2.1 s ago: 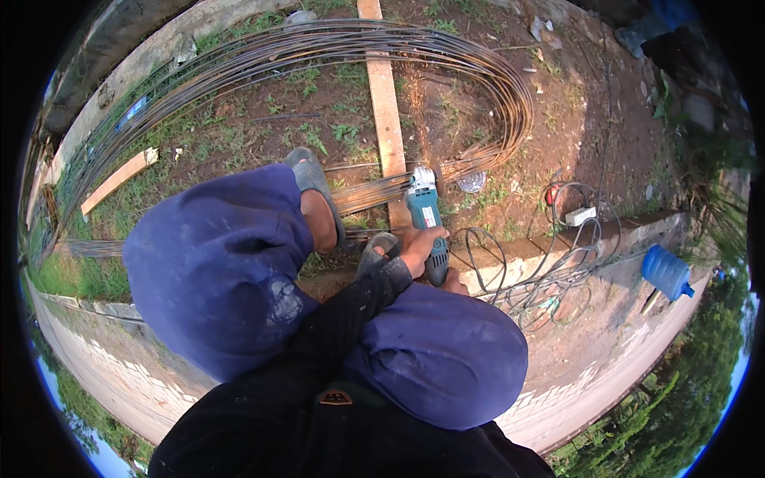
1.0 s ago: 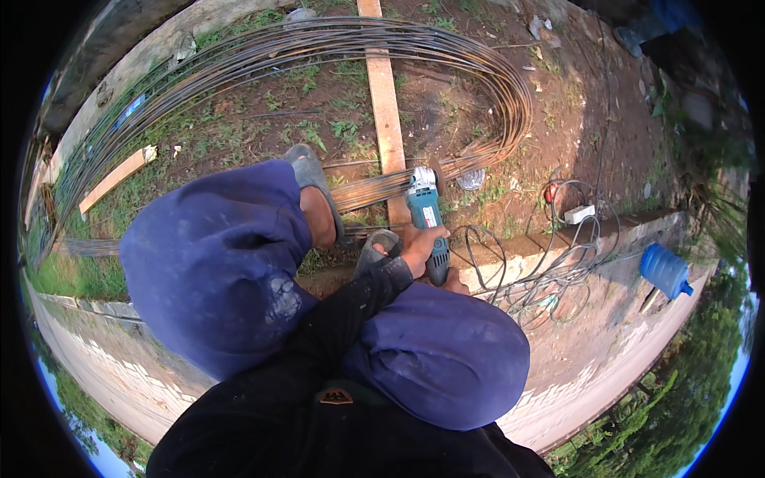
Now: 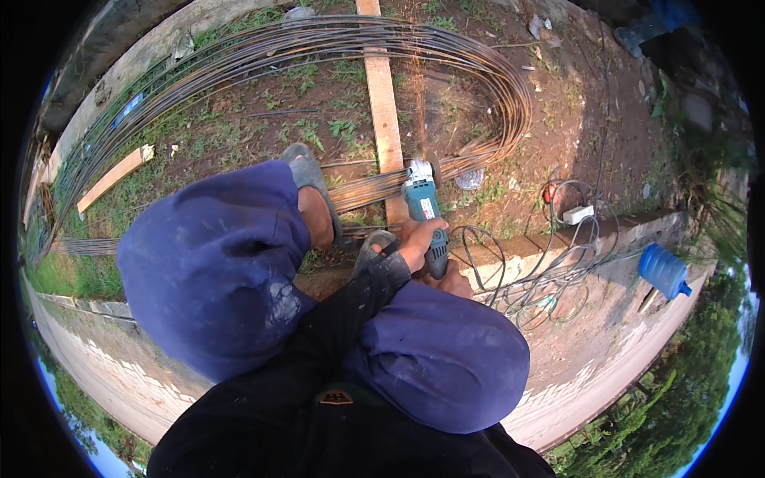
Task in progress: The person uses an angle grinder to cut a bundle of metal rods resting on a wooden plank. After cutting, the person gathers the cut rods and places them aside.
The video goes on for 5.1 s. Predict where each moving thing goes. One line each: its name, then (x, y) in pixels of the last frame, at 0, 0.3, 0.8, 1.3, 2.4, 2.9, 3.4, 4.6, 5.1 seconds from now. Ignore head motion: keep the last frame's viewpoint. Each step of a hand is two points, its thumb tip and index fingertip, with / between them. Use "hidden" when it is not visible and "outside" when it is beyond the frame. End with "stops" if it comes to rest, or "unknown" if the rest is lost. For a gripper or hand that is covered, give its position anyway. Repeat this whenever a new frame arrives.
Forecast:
teal angle grinder: (426, 213) (427, 210) (428, 206) (424, 210) (429, 240) (429, 238) (428, 237) (430, 229) (430, 224)
left hand: (445, 223)/(441, 226) (445, 221)/(441, 224) (445, 216)/(441, 219) (441, 221)/(438, 223) (445, 254)/(442, 256) (445, 250)/(442, 251) (446, 250)/(443, 253) (448, 241)/(445, 245) (449, 236)/(443, 240)
right hand: (429, 279)/(447, 272) (428, 278)/(447, 270) (428, 273)/(449, 265) (425, 278)/(444, 271) (426, 295)/(448, 289) (428, 299)/(447, 293) (430, 302)/(447, 297) (432, 292)/(450, 285) (432, 290)/(451, 283)

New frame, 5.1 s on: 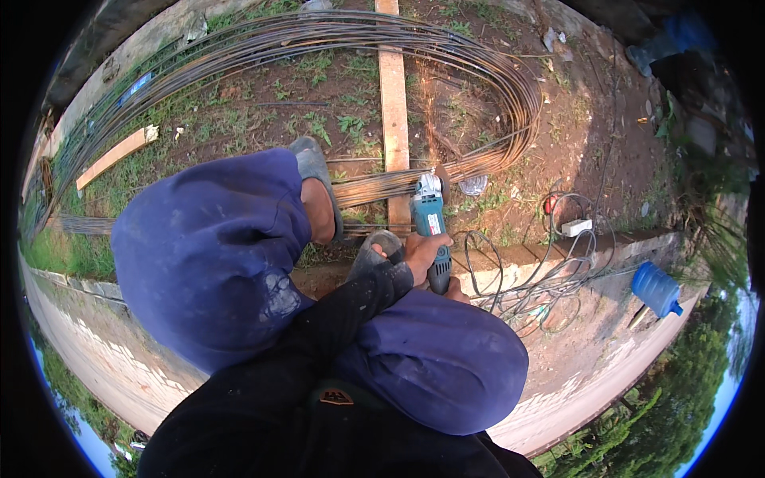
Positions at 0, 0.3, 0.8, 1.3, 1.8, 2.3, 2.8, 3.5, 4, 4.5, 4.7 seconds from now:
left hand: (449, 240)/(444, 243) (450, 237)/(445, 241) (450, 236)/(445, 240) (449, 229)/(443, 232) (449, 225)/(443, 229) (448, 224)/(442, 228) (449, 230)/(444, 232) (449, 234)/(445, 235) (449, 231)/(443, 232) stops
right hand: (429, 292)/(447, 287) (430, 290)/(448, 284) (431, 286)/(448, 284) (430, 283)/(449, 279) (428, 278)/(448, 274) (427, 277)/(447, 273) (428, 283)/(448, 279) (428, 286)/(447, 282) (428, 285)/(448, 279) stops

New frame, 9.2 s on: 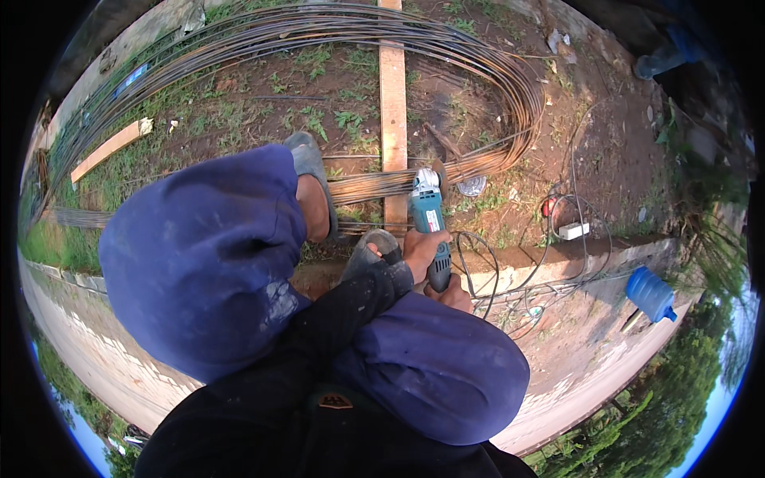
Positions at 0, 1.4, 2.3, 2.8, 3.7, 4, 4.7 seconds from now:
teal angle grinder: (430, 223) (430, 211) (429, 205) (428, 202) (430, 208) (431, 212) (432, 222)
left hand: (448, 235)/(443, 238) (448, 223)/(442, 225) (447, 215)/(442, 217) (448, 211)/(442, 214) (449, 218)/(443, 221) (450, 223)/(444, 226) (452, 234)/(447, 237)
right hand: (428, 290)/(449, 279) (427, 274)/(448, 273) (429, 269)/(446, 266) (429, 265)/(445, 262) (429, 270)/(448, 267) (429, 275)/(448, 273) (434, 283)/(450, 281)

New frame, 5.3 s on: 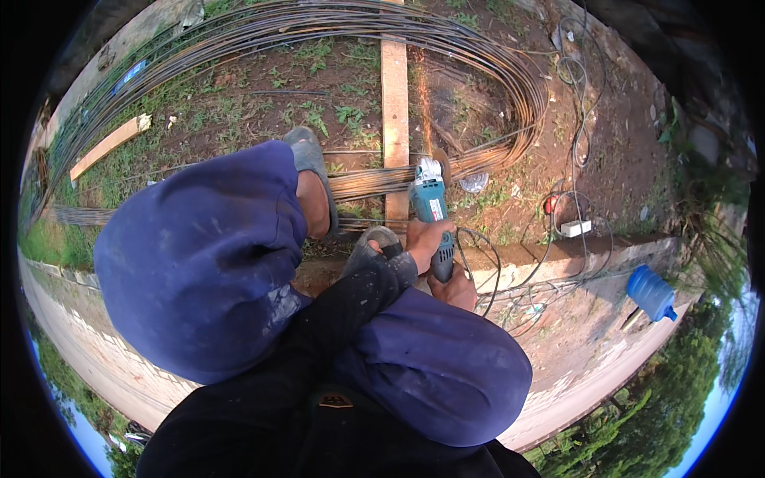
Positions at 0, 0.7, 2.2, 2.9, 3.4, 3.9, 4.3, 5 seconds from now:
teal angle grinder: (433, 215) (433, 223) (432, 211) (430, 204) (429, 196) (430, 194) (430, 194) (431, 205)
left hand: (451, 226)/(445, 227) (451, 236)/(446, 238) (450, 221)/(445, 223) (449, 214)/(444, 216) (449, 207)/(444, 210) (447, 203)/(443, 206) (448, 204)/(444, 207) (449, 214)/(444, 218)
right hand: (431, 278)/(451, 273) (431, 289)/(448, 282) (430, 272)/(449, 270) (431, 268)/(450, 262) (430, 261)/(448, 256) (429, 257)/(448, 252) (429, 258)/(448, 253) (428, 267)/(446, 266)

